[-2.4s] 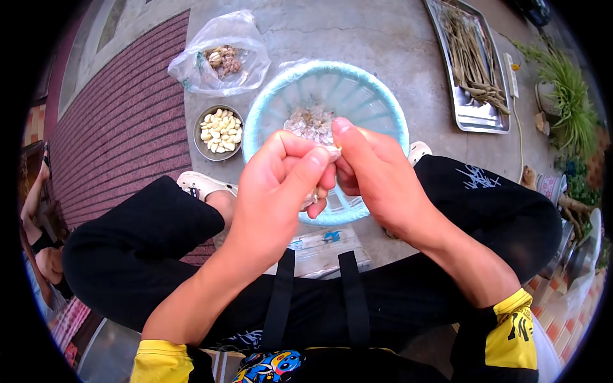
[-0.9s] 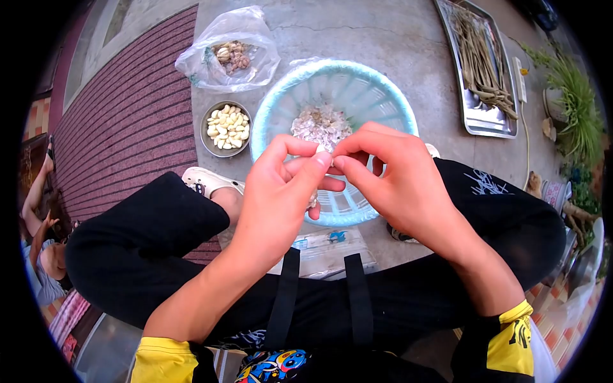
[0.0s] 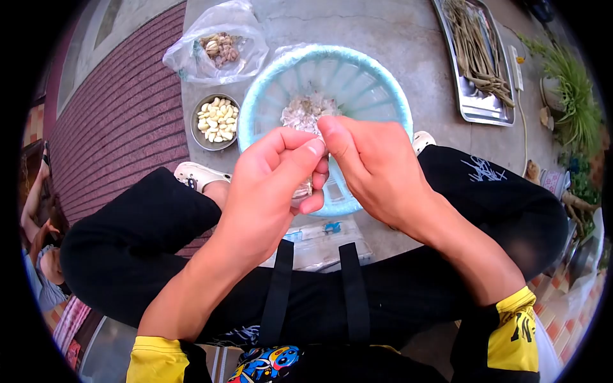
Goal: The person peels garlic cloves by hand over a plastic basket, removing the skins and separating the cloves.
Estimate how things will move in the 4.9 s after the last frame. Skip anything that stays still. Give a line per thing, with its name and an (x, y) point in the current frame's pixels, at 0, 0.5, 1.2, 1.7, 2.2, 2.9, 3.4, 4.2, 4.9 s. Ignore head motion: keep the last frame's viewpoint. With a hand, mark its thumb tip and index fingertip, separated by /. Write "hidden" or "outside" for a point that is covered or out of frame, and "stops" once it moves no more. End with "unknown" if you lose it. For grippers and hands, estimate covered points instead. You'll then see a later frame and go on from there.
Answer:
partial garlic bulb: (302, 190) (289, 176) (271, 161) (274, 154) (272, 156) (277, 160) (281, 160) (268, 162) (225, 163)
garlic clove: (321, 142) (326, 142) (311, 136) (316, 129) (308, 133) (310, 140) (316, 145) (311, 139) hidden
left hand: (312, 140)/(322, 150) (314, 142)/(322, 144) (310, 143)/(304, 140) (309, 136)/(318, 117) (311, 151)/(301, 125) (316, 157)/(302, 129) (322, 162)/(313, 131) (305, 151)/(307, 128) (207, 123)/(229, 117)
right hand: (321, 131)/(328, 156) (339, 108)/(341, 166) (332, 135)/(339, 131) (331, 128)/(330, 141) (328, 136)/(331, 131) (326, 146)/(315, 138) (346, 129)/(340, 119) (322, 135)/(323, 139) (304, 152)/(310, 145)

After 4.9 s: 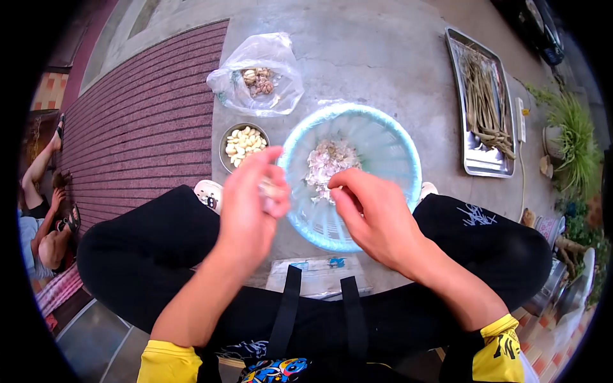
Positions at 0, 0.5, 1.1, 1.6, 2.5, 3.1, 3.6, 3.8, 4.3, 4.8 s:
partial garlic bulb: (269, 194) (349, 207) (319, 182) (321, 192) (324, 211) (328, 210) (331, 208) (316, 199) (327, 209) (322, 206)
garlic clove: hidden hidden (374, 181) (353, 181) (351, 183) (350, 184) (351, 188) (344, 180) (354, 183) (354, 187)
left hand: (260, 158)/(278, 155) (341, 180)/(354, 182) (315, 153)/(347, 162) (351, 186)/(359, 176) (343, 183)/(356, 179) (340, 194)/(352, 172) (346, 200)/(350, 182) (339, 194)/(338, 175) (349, 185)/(354, 186) (345, 186)/(352, 188)
right hand: (338, 197)/(343, 192) (339, 221)/(345, 195) (361, 195)/(344, 189) (362, 186)/(359, 175) (370, 196)/(375, 186) (363, 184)/(353, 184) (359, 184)/(357, 185) (373, 165)/(370, 188) (361, 180)/(361, 195) (363, 173)/(353, 198)

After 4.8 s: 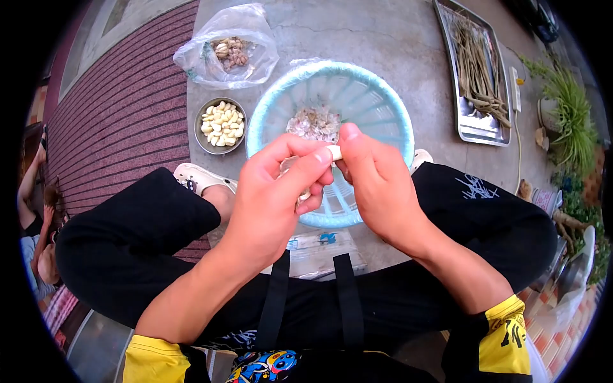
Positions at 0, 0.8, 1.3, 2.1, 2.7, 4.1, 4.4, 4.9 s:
partial garlic bulb: (295, 177) (298, 174) (293, 171) (283, 165) (281, 161) stops
garlic clove: (332, 152) (322, 152) (320, 160) (316, 153) (316, 153) (318, 146) stops
left hand: (320, 150)/(330, 153) (322, 166)/(325, 146) (326, 166)/(323, 158) (318, 159)/(327, 142) (313, 151)/(318, 150) (315, 156)/(321, 136) (319, 158)/(323, 137) (319, 158)/(316, 134)
right hand: (342, 134)/(334, 165) (330, 149)/(335, 157) (332, 157)/(333, 158) (350, 134)/(350, 136) (335, 162)/(332, 153) (331, 153)/(337, 143) (336, 146)/(342, 141) (335, 156)/(335, 143)

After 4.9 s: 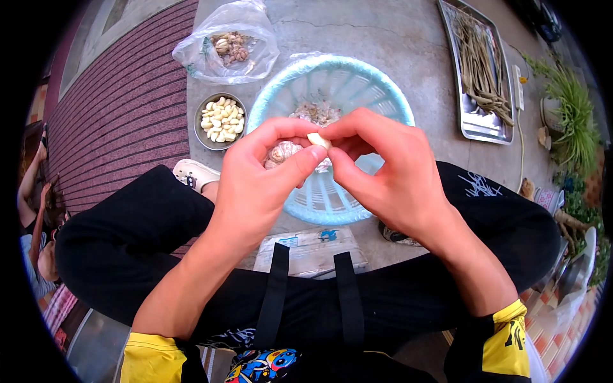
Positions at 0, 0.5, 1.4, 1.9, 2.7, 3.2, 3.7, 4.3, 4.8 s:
partial garlic bulb: (283, 155) (284, 152) (217, 149) (270, 163) (327, 180) (330, 171) (315, 164) (301, 146) (297, 157)
garlic clove: (319, 141) (316, 142) (212, 126) hidden hidden hidden hidden hidden hidden
garlic clove: hidden hidden hidden hidden hidden (344, 156) (355, 123) (336, 135) (335, 142)
left hand: (319, 154)/(317, 129) (318, 151)/(316, 136) (208, 126)/(215, 130) (253, 120)/(299, 130) (321, 135)/(342, 176) (337, 122)/(346, 172) (324, 122)/(346, 136) (338, 139)/(340, 134) (327, 136)/(340, 136)
right hand: (336, 152)/(336, 139) (336, 150)/(340, 145) (317, 123)/(329, 125) (325, 33)/(355, 67) (320, 206)/(339, 176) (346, 163)/(340, 155) (371, 117)/(360, 126) (352, 141)/(356, 144) (348, 149)/(340, 180)

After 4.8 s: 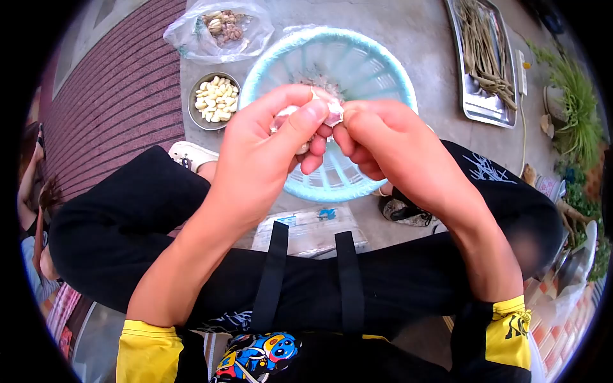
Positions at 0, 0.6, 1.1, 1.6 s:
partial garlic bulb: (289, 127) (292, 148) (292, 132) (293, 124)
garlic clove: (330, 111) (319, 121) (326, 105) (335, 118)
left hand: (321, 104)/(335, 105) (306, 94)/(320, 116) (319, 97)/(335, 95) (327, 114)/(335, 113)
right hand: (344, 119)/(336, 152) (342, 128)/(330, 120) (344, 116)/(350, 112) (341, 95)/(342, 108)

